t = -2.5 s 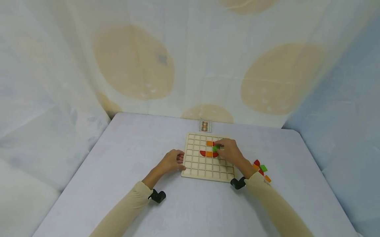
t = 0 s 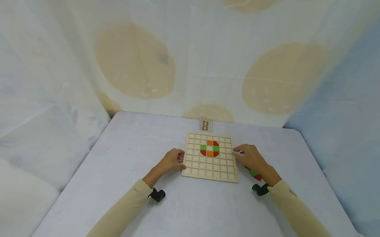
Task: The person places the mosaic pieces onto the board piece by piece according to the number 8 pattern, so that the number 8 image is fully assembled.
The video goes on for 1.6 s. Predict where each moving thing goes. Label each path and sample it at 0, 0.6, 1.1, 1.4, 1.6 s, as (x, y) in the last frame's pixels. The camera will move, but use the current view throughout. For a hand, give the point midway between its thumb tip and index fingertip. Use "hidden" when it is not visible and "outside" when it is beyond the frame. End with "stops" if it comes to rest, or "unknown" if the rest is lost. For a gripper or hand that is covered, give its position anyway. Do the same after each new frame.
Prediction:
red quarter-circle tile: hidden (240, 159) (240, 157) (238, 152) (232, 149)
right hand: (234, 153) (241, 158) (240, 156) (236, 152) (231, 149)

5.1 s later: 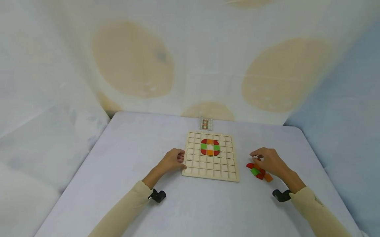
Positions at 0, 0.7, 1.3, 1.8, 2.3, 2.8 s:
orange square tile: (257, 167) (257, 165) (257, 164) (256, 160) (240, 155) (215, 154)
right hand: (252, 158) (257, 167) (254, 164) (252, 160) (237, 156) (214, 154)

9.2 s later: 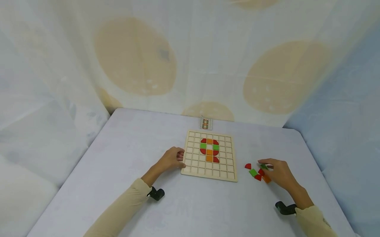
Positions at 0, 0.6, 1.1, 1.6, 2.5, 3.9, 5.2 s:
green square tile: (264, 167) (263, 166) (259, 164) (240, 161) (217, 163) stops
right hand: (261, 166) (262, 166) (258, 164) (239, 160) (215, 163) (217, 165) (247, 165)

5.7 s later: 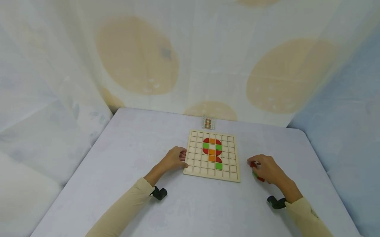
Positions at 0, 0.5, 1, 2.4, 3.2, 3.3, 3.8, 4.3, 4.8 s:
red quarter-circle tile: (253, 165) (253, 163) (252, 164) (226, 170) (220, 171) stops
right hand: (251, 164) (251, 164) (252, 164) (222, 170) (217, 172) (217, 172) (217, 173) (226, 170) (258, 171)

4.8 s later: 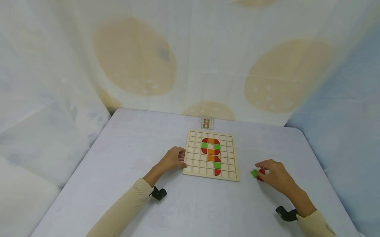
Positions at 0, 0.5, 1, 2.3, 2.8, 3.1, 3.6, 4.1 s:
orange square tile: (269, 178) (269, 177) (270, 176) (226, 169) (212, 171) stops
right hand: (256, 169) (266, 176) (266, 174) (222, 169) (208, 172) (207, 172) (207, 172) (220, 169)

